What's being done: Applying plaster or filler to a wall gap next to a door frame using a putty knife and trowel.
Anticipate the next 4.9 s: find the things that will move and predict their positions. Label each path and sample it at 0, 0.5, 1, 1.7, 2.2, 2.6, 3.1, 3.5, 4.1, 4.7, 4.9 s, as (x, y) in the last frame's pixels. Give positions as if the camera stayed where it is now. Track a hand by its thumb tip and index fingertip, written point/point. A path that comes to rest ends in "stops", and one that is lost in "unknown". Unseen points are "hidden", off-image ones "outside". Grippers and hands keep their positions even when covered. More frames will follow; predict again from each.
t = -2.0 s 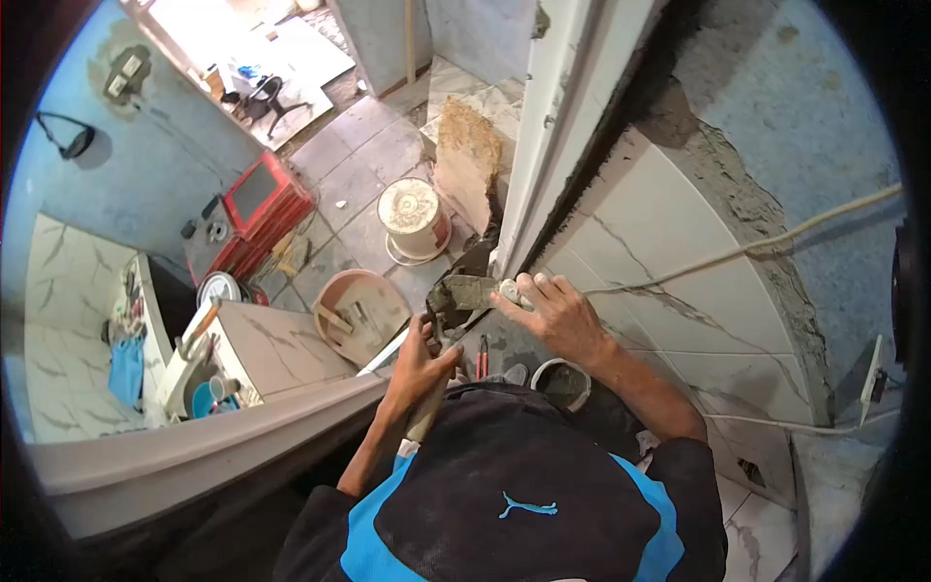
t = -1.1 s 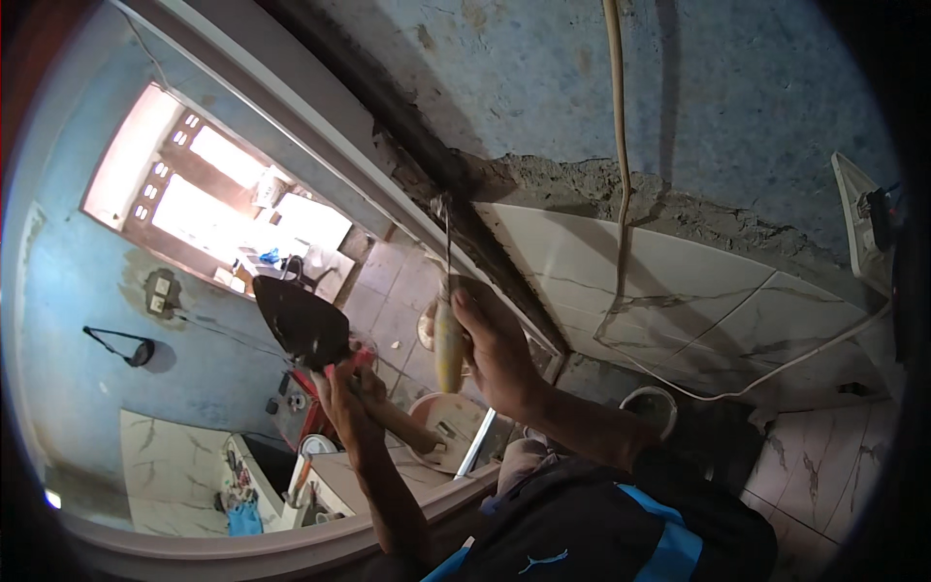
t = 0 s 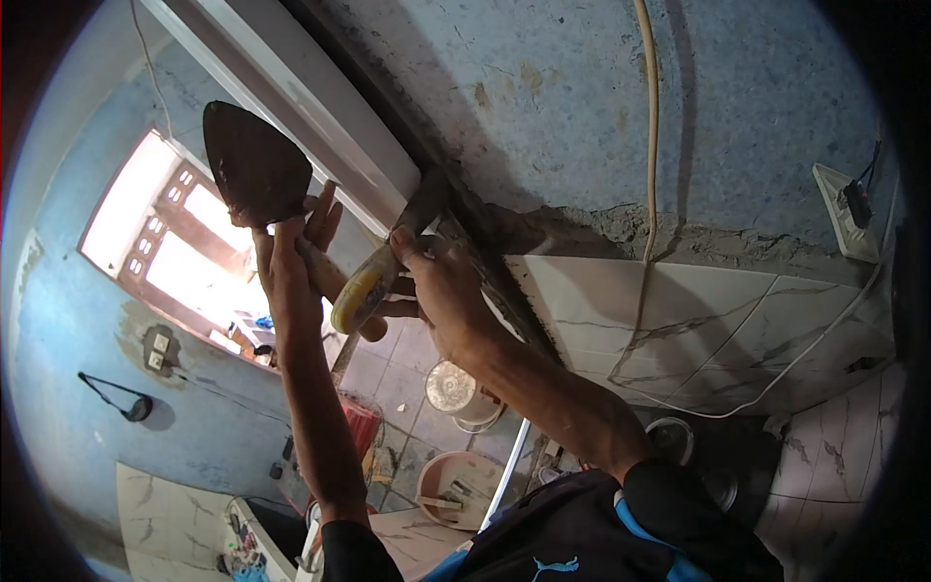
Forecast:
pointed trowel with wooden handle: (271, 195) (276, 195) (283, 208) (314, 224) (315, 227) (316, 228) (315, 229) (320, 226) (321, 232) (325, 236) (328, 240)
putty knife with yellow handle: (391, 253) (431, 273) (529, 249) (505, 181) (497, 151) (509, 140) (496, 156) (530, 174) (516, 173) (531, 185) (527, 191)
left hand: (296, 218)/(290, 190) (303, 214)/(291, 190) (310, 220)/(294, 200) (345, 244)/(320, 217) (346, 243)/(335, 217) (352, 244)/(323, 219) (347, 241)/(350, 221) (355, 243)/(328, 219) (357, 248)/(333, 226) (362, 252)/(337, 229) (365, 256)/(341, 234)
right hand: (401, 224)/(390, 247) (428, 251)/(424, 270) (527, 244)/(534, 251) (504, 180)/(513, 164) (481, 146)/(493, 144) (507, 140)/(518, 131) (481, 156)/(491, 148) (521, 173)/(530, 155) (505, 170)/(515, 157) (524, 178)/(536, 165) (511, 182)/(527, 163)

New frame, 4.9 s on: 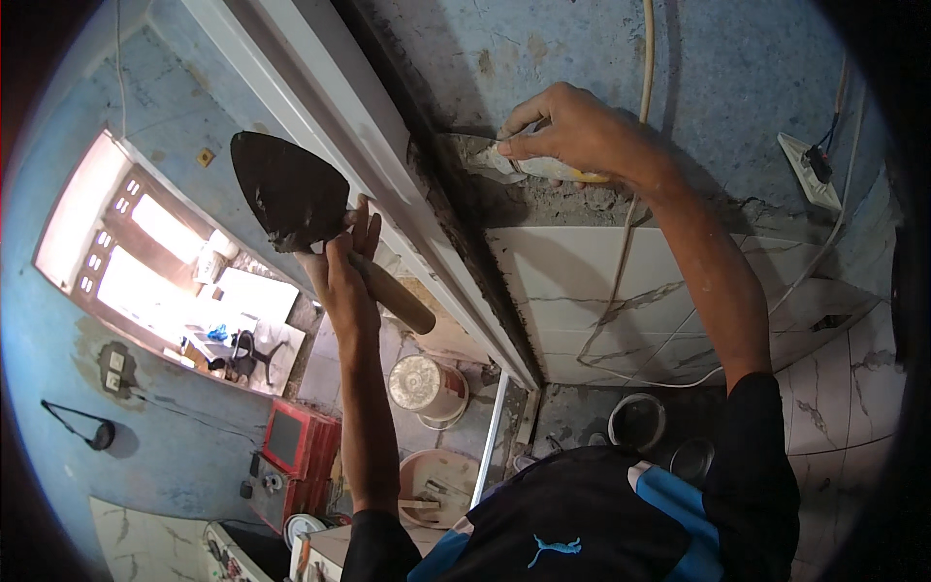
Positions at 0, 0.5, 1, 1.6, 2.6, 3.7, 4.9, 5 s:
pointed trowel with wooden handle: (303, 218) (303, 217) (300, 216) (384, 301) (453, 369) (303, 277) (307, 210) (306, 210)
putty knife with yellow handle: (515, 160) (513, 177) (497, 208) (522, 275) (561, 325) (496, 312) (485, 307) (483, 302)
left hand: (343, 234)/(315, 212) (343, 233)/(315, 210) (340, 232)/(318, 210) (402, 333)/(394, 305) (458, 409)/(462, 379) (342, 299)/(322, 271) (340, 233)/(319, 204) (341, 231)/(319, 202)
right hand: (502, 150)/(513, 135) (509, 176)/(511, 162) (497, 218)/(496, 204) (525, 301)/(527, 265) (574, 341)/(551, 326) (490, 312)/(489, 286) (471, 304)/(474, 282) (472, 298)/(478, 279)

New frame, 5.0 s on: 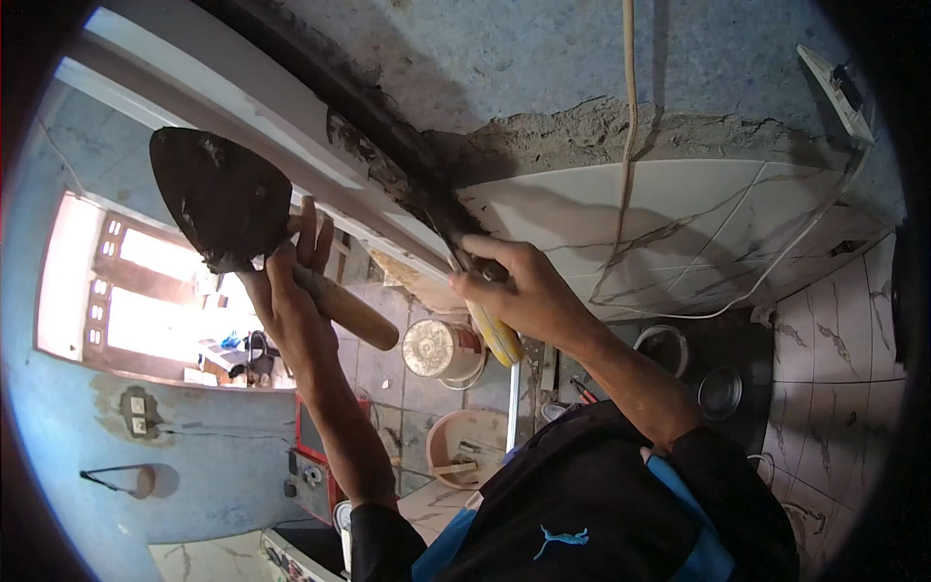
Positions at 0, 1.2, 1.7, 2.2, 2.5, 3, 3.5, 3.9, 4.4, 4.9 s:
pointed trowel with wooden handle: (242, 227) (373, 328) (323, 333) (215, 225) (223, 212) (226, 212) (228, 214) (229, 214) (221, 216) (221, 218)
putty knife with yellow handle: (465, 278) (431, 280) (480, 253) (422, 262) (393, 251) (380, 257) (459, 274) (450, 195) (481, 228) (446, 260)
left hand: (283, 240)/(256, 212) (390, 360)/(365, 335) (354, 364)/(335, 339) (250, 245)/(226, 215) (259, 231)/(235, 200) (259, 232)/(231, 203) (261, 230)/(239, 200) (263, 227)/(249, 200) (265, 230)/(232, 202) (264, 230)/(236, 205)
right hand: (449, 278)/(456, 250) (465, 298)/(415, 286) (507, 278)/(474, 243) (414, 252)/(414, 223) (374, 258)/(396, 219) (359, 264)/(381, 224) (450, 282)/(444, 232) (467, 221)/(455, 179) (496, 247)/(482, 213) (434, 266)/(437, 236)

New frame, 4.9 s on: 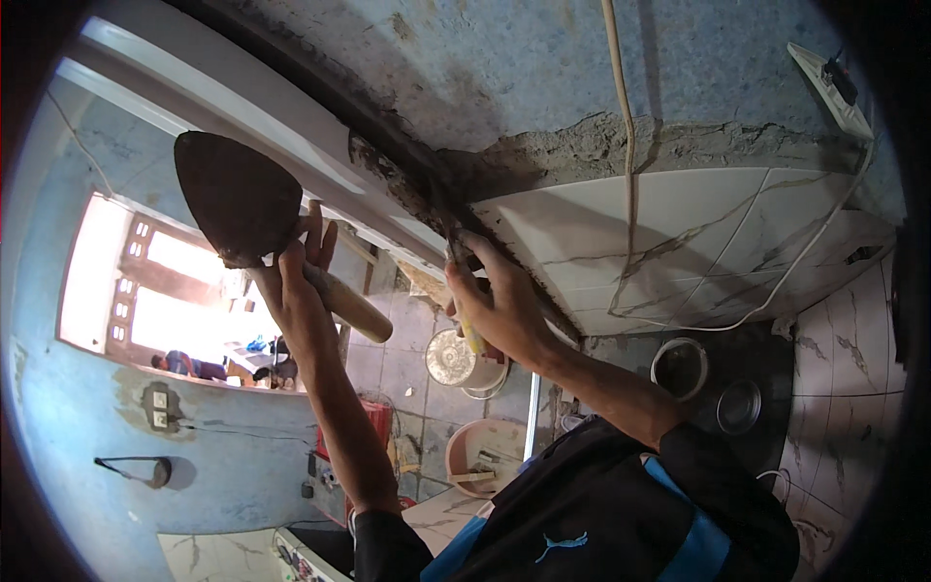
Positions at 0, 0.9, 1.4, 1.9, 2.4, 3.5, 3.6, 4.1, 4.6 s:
pointed trowel with wooden handle: (253, 227) (251, 227) (243, 236) (242, 233) (275, 278) (494, 425) (485, 414) (341, 391) (340, 399)
putty knife with yellow handle: (460, 269) (470, 262) (471, 299) (472, 229) (550, 292) (517, 379) (521, 363) (500, 281) (354, 237)
left hand: (293, 239)/(267, 216) (295, 240)/(261, 215) (287, 250)/(253, 225) (286, 250)/(254, 225) (315, 305)/(293, 283) (515, 437)/(496, 418) (503, 433)/(482, 415) (385, 410)/(353, 394) (376, 417)/(351, 407)
right hand: (449, 275)/(452, 247) (462, 278)/(465, 245) (465, 305)/(464, 282) (490, 249)/(470, 217) (559, 311)/(550, 284) (543, 375)/(513, 380) (550, 363)/(519, 366) (518, 270)/(490, 274) (337, 246)/(376, 206)

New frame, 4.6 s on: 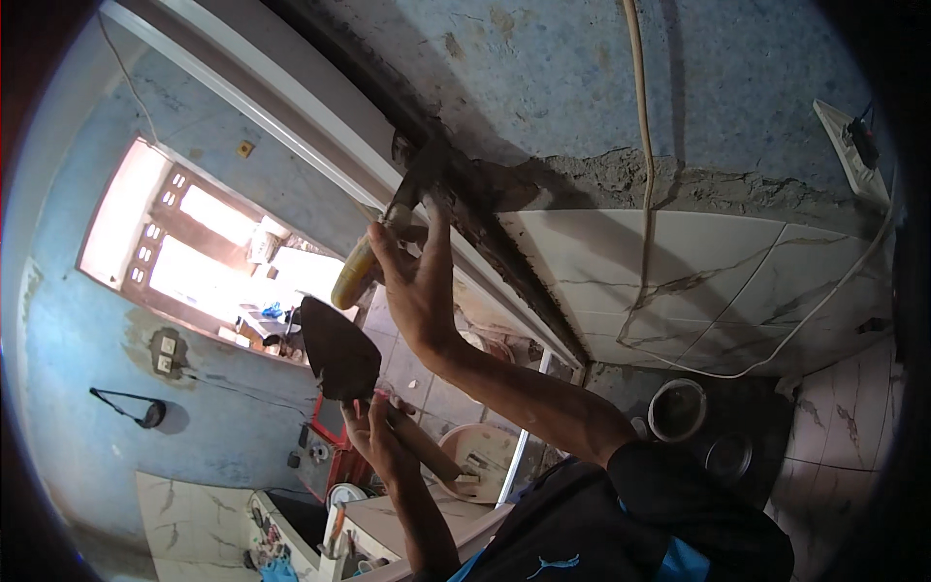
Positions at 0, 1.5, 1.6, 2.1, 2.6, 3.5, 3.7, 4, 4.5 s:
pointed trowel with wooden handle: (348, 372) (388, 414) (388, 419) (402, 423) (404, 418) (412, 406) (411, 408) (414, 408) (418, 401)
putty knife with yellow handle: (390, 226) (486, 230) (487, 231) (508, 168) (503, 138) (498, 151) (488, 154) (471, 176) (496, 197)
left hand: (378, 395)/(356, 382) (411, 436)/(392, 422) (412, 440)/(392, 426) (419, 442)/(403, 429) (424, 438)/(408, 424) (431, 428)/(413, 414) (429, 430)/(412, 415) (431, 430)/(417, 415) (433, 425)/(421, 411)
right hand: (374, 231)/(415, 200) (473, 225)/(479, 226) (478, 219)/(481, 222) (507, 170)/(511, 154) (498, 137)/(503, 119) (498, 148)/(505, 135) (500, 144)/(510, 150) (499, 187)/(509, 192) (502, 203)/(513, 206)

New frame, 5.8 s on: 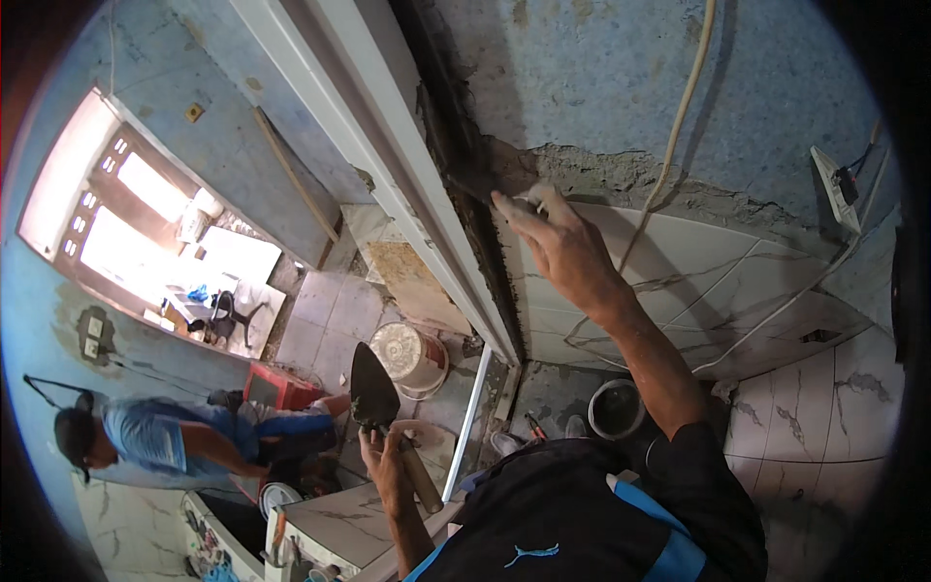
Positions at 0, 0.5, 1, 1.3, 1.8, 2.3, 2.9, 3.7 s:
pointed trowel with wooden handle: (375, 407) (383, 395) (368, 415) (370, 406) (399, 407) (439, 401) (447, 412) (448, 401)
putty knife with yellow handle: (509, 204) (443, 205) (381, 174) (477, 128) (507, 211) (501, 382) (494, 353) (505, 338)
left hand: (395, 427)/(382, 415) (403, 423)/(390, 409) (387, 439)/(372, 426) (392, 432)/(376, 419) (418, 434)/(406, 419) (467, 429)/(437, 406) (479, 434)/(438, 404) (475, 427)/(443, 399)
right hand: (527, 230)/(500, 199) (438, 198)/(441, 170) (372, 160)/(396, 129) (488, 162)/(480, 127) (518, 250)/(504, 218) (524, 384)/(495, 381) (514, 357)/(484, 358) (528, 342)/(493, 345)

